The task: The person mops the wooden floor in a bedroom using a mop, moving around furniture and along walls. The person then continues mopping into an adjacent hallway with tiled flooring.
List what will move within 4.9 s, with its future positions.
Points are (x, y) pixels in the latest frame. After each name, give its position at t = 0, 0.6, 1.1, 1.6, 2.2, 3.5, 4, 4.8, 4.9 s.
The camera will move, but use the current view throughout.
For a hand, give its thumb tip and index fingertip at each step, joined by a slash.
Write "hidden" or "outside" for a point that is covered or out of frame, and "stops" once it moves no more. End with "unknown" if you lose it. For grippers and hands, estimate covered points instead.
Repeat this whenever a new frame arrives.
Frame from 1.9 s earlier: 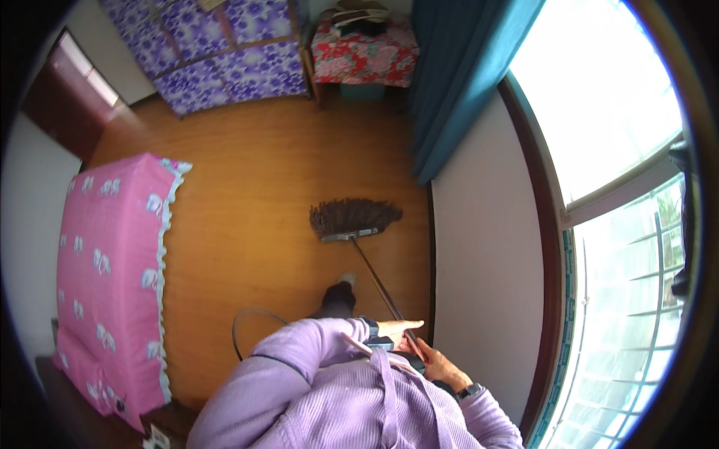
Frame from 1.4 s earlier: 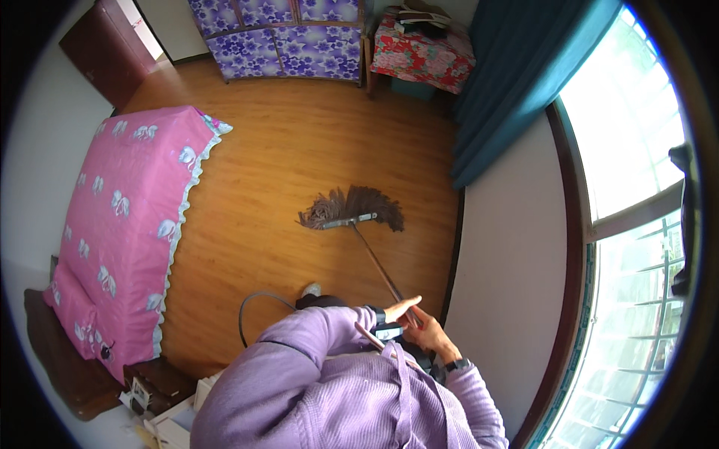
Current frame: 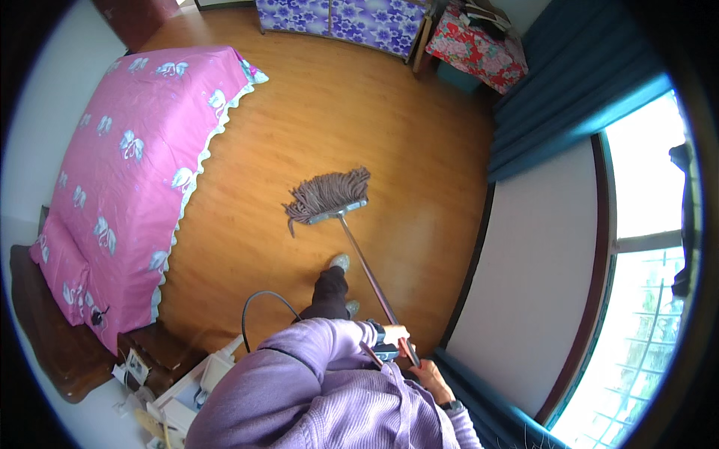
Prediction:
brown string mop with metal handle: (338, 210) (350, 203) (335, 124) (339, 86) (357, 68) (379, 69) (348, 85) (354, 66) (343, 60)
left hand: (408, 334)/(409, 339) (401, 308)/(395, 315) (365, 208)/(365, 217) (349, 159)/(358, 165) (364, 134)/(369, 144) (361, 116)/(359, 121) (371, 149)/(371, 161) (383, 136)/(382, 141) (372, 126)/(372, 130)
right hand: (412, 367)/(415, 370) (390, 337)/(393, 343) (353, 227)/(354, 236) (340, 168)/(340, 171) (361, 137)/(360, 142) (359, 106)/(362, 114) (375, 161)/(372, 168) (385, 126)/(381, 129) (369, 112)/(367, 115)

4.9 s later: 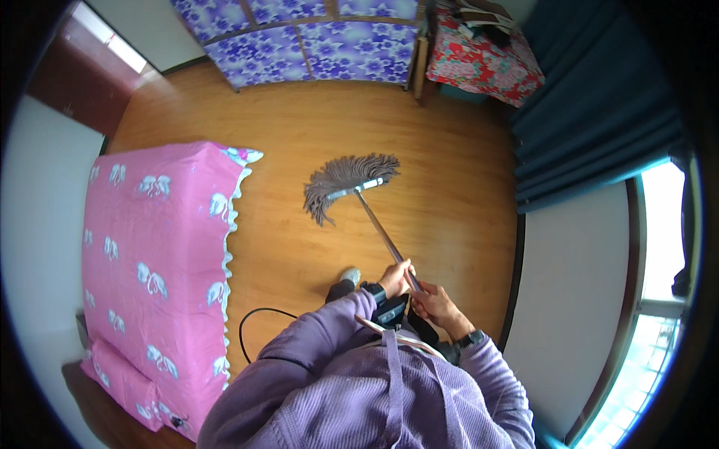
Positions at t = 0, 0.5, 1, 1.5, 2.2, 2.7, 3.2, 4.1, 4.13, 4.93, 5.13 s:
brown string mop with metal handle: (356, 187) (266, 192) (264, 247) (370, 208) (469, 214) (408, 207) (401, 202) (377, 215) (364, 215) (293, 278) (319, 269)
left hand: (408, 260)/(409, 266) (325, 242)/(331, 247) (353, 274)/(356, 276) (449, 302)/(452, 313) (439, 282)/(440, 293) (388, 263)/(395, 271) (406, 274)/(408, 283) (418, 281)/(416, 286) (408, 278)/(407, 283) (377, 287)/(385, 287) (417, 293)/(422, 297)
right hand: (412, 292)/(410, 294) (332, 273)/(333, 270) (362, 287)/(361, 283) (452, 327)/(452, 314) (420, 292)/(419, 284) (382, 291)/(378, 289) (411, 304)/(412, 292) (427, 327)/(426, 320) (417, 324)/(417, 319) (411, 307)/(404, 297) (448, 320)/(446, 307)

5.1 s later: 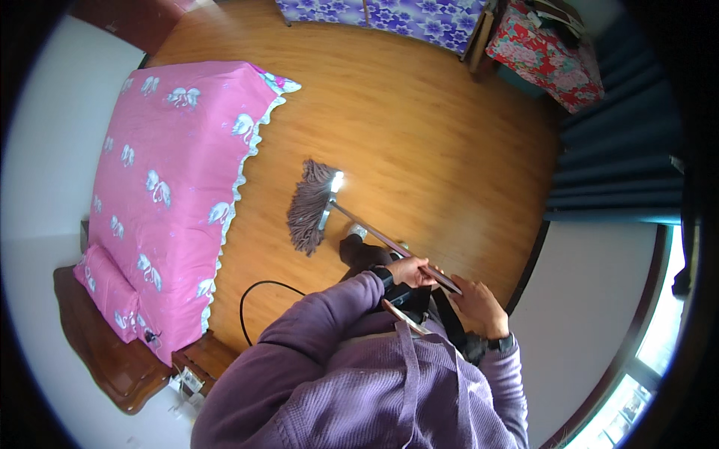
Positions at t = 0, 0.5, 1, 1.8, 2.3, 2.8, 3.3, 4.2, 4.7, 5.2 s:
brown string mop with metal handle: (330, 201) (440, 181) (444, 155) (358, 155) (320, 95) (264, 13) (247, 4) (405, 20) (415, 1) outside
left hand: (427, 259)/(432, 265) (476, 303)/(475, 314) (429, 225)/(431, 236) (242, 199)/(256, 196) (225, 81)/(221, 93) (197, 36)/(191, 41) (192, 22)/(198, 17) outside outside outside
right hand: (455, 296)/(456, 281) (478, 348)/(488, 334) (420, 245)/(412, 244) (310, 189)/(307, 192) (294, 120)/(294, 120) (237, 57)/(236, 62) (224, 42)/(224, 47) (386, 43)/(380, 45) (378, 22)/(373, 25) (296, 8)/(294, 11)

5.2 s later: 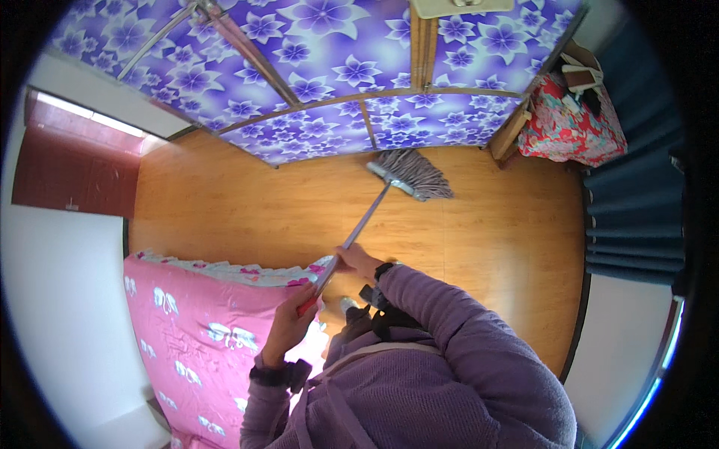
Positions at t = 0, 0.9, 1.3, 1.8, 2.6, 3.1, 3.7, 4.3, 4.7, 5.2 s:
brown string mop with metal handle: (392, 180) (286, 258) (295, 262) (230, 253) (193, 236) (240, 211) (182, 226) (143, 240) (130, 223) (141, 202)
left hand: (318, 308)/(314, 287) (373, 265)/(383, 267) (399, 251)/(418, 261) (302, 246)/(324, 246) (258, 202)/(268, 203) (321, 197)/(325, 179) (222, 196)/(233, 195) (169, 230)/(177, 220) (154, 214)/(161, 209) (164, 171)/(170, 168)
right hand: (334, 247)/(333, 253) (426, 283)/(420, 279) (451, 294)/(440, 283) (340, 264)/(331, 257) (267, 207)/(272, 205) (347, 198)/(346, 198) (232, 202)/(239, 199) (172, 219)/(174, 220) (154, 201)/(156, 200) (165, 164)/(171, 165)

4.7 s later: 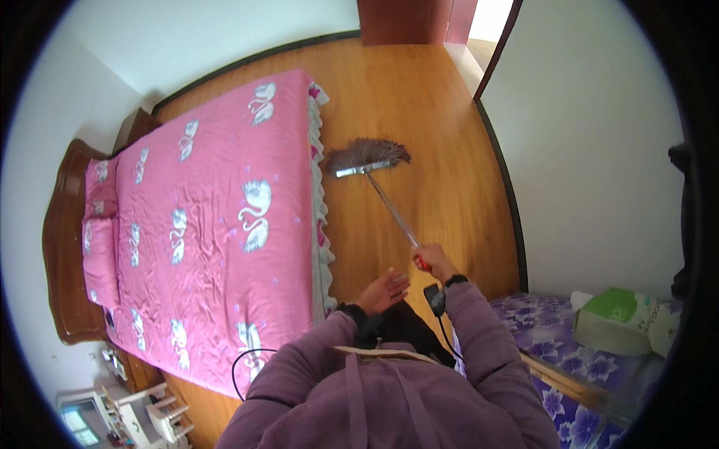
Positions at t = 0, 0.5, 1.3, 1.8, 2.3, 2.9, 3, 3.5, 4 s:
brown string mop with metal handle: (365, 168) (406, 183) (489, 149) (480, 212) (436, 277) (507, 247) (518, 242) (510, 247) (436, 264)
left hand: (391, 271)/(401, 277) (463, 266)/(465, 288) (483, 229)/(479, 234) (429, 302)/(415, 307) (350, 356)/(337, 356) (452, 292)/(443, 304) (459, 277)/(454, 292) (413, 310)/(399, 311) (371, 337)/(358, 341)
right hand: (413, 248)/(414, 254) (472, 321)/(470, 315) (478, 244)/(478, 246) (405, 319)/(404, 316) (295, 357)/(311, 356) (433, 306)/(428, 305) (456, 293)/(452, 292) (399, 307)/(404, 305) (307, 341)/(315, 340)

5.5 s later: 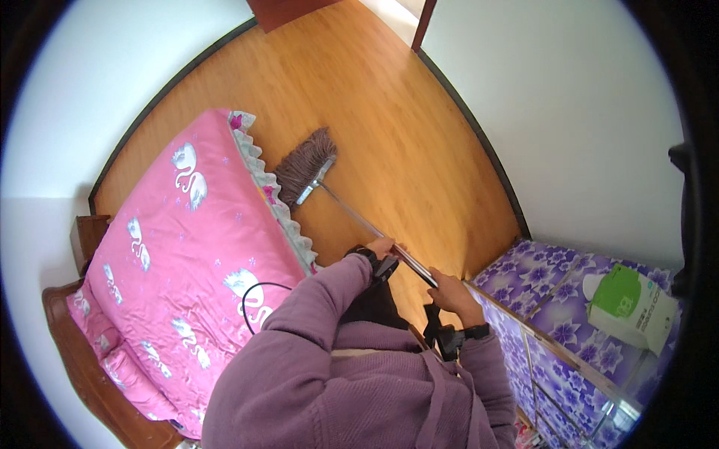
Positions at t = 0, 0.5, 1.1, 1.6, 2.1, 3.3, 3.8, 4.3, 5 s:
brown string mop with metal handle: (316, 181) (429, 222) (455, 207) (392, 110) (360, 126) (466, 208) (430, 106) (344, 108) (419, 237)
left hand: (394, 240)/(399, 244) (445, 323)/(444, 330) (453, 304)/(453, 308) (414, 189)/(417, 191) (400, 226)/(406, 233) (437, 305)/(435, 307) (426, 194)/(429, 198) (385, 199)/(388, 202) (413, 358)/(412, 363)
right hand: (433, 290)/(433, 275) (442, 390)/(452, 376) (443, 360)/(447, 349) (418, 234)/(422, 232) (410, 267)/(416, 253) (424, 340)/(426, 336) (426, 220)/(424, 217) (392, 225)/(393, 217) (406, 395)/(414, 385)

